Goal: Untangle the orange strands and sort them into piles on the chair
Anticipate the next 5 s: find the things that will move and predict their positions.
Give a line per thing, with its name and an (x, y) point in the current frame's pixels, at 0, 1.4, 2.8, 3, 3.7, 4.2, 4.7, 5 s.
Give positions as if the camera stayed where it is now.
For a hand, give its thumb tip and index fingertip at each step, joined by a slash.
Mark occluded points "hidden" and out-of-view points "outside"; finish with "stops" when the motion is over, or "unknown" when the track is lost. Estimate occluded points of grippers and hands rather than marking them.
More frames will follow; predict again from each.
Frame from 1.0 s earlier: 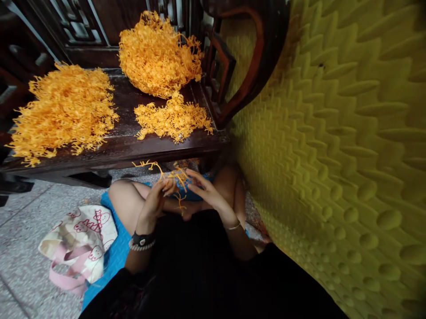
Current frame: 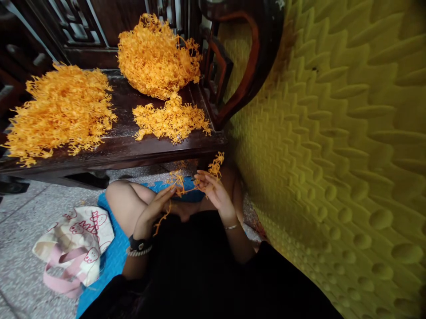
branching orange strand: (193, 183) (273, 187) (215, 175) (216, 174) (206, 176) (212, 172) (208, 173) (199, 175)
left hand: (172, 190)/(174, 190) (100, 210)/(109, 204) (186, 186)/(188, 188) (187, 190)/(185, 190) (168, 176)/(165, 174) (166, 162)/(166, 162) (160, 137)/(152, 130) (179, 156)/(182, 158)
right hand: (205, 175)/(200, 172) (255, 177)/(238, 183) (223, 166)/(219, 178) (228, 167)/(224, 178) (217, 169)/(214, 180) (223, 166)/(218, 178) (215, 166)/(212, 179) (201, 173)/(195, 179)

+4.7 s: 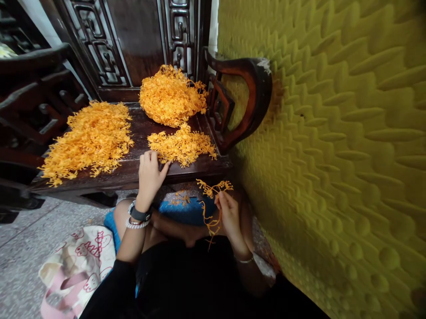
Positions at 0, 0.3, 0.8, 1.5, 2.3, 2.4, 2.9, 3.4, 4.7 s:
branching orange strand: (213, 198) (205, 201) (198, 222) (195, 216) (200, 220) (202, 219) (204, 218) (200, 219) (203, 204)
left hand: (169, 162)/(163, 156) (187, 182)/(189, 183) (138, 171)/(145, 166) (177, 195)/(174, 210) (153, 157)/(149, 156) (155, 154)/(151, 157) (154, 147)/(153, 152) (152, 147)/(151, 154) (170, 151)/(169, 135)
right hand: (220, 192)/(217, 205) (206, 198)/(201, 204) (198, 220)/(197, 238) (192, 215)/(191, 234) (198, 217)/(199, 237) (200, 216)/(201, 235) (200, 216)/(202, 235) (195, 218)/(198, 237) (201, 199)/(201, 216)

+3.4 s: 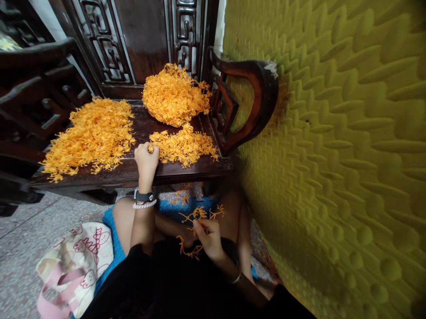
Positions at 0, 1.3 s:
branching orange strand: (199, 220) (203, 205)
left hand: (154, 146)/(153, 152) (172, 150)/(171, 134)
right hand: (194, 219)/(197, 238) (201, 200)/(200, 218)

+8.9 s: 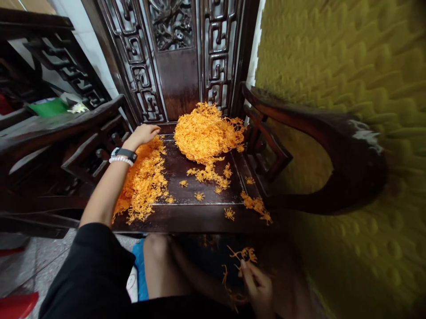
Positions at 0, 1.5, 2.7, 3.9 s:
branching orange strand: (241, 262) (257, 299) (249, 283) (285, 309)
left hand: (162, 130)/(162, 131) (264, 214)/(261, 182) (155, 152)/(147, 147) (267, 212)/(260, 189)
right hand: (240, 260)/(240, 277) (256, 296)/(252, 310) (254, 281)/(251, 291) (295, 307)/(285, 318)

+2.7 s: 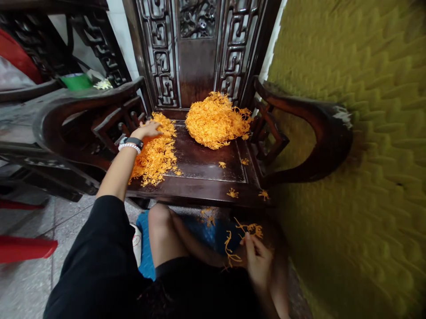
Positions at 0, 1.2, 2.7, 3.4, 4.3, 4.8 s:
branching orange strand: (242, 237) (267, 256) (254, 250) (248, 237) (218, 240) (223, 238)
left hand: (170, 131)/(163, 127) (263, 190)/(260, 172) (208, 145)/(200, 148) (162, 121)/(153, 122) (179, 174)/(180, 187) (215, 198)/(205, 209)
right hand: (246, 234)/(242, 245) (276, 252)/(266, 264) (261, 243)/(256, 258) (252, 234)/(247, 247) (216, 229)/(221, 253) (220, 233)/(229, 254)

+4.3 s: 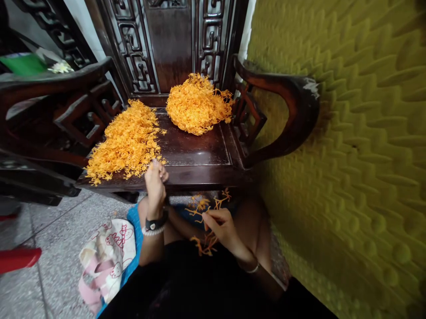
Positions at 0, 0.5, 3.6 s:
left hand: (162, 160)/(165, 174) (200, 180)/(192, 192) (194, 212)/(191, 227)
right hand: (203, 209)/(209, 229) (207, 211)/(217, 229) (210, 226)/(217, 210)

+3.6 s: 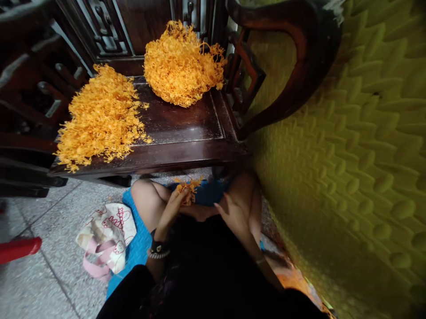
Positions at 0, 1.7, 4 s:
bushy orange strand: hidden (182, 209) (219, 210)
left hand: (188, 189)/(186, 203) (119, 196)/(129, 185) (181, 191)/(177, 194)
right hand: (206, 200)/(212, 184) (167, 207)/(178, 212) (225, 187)/(226, 199)

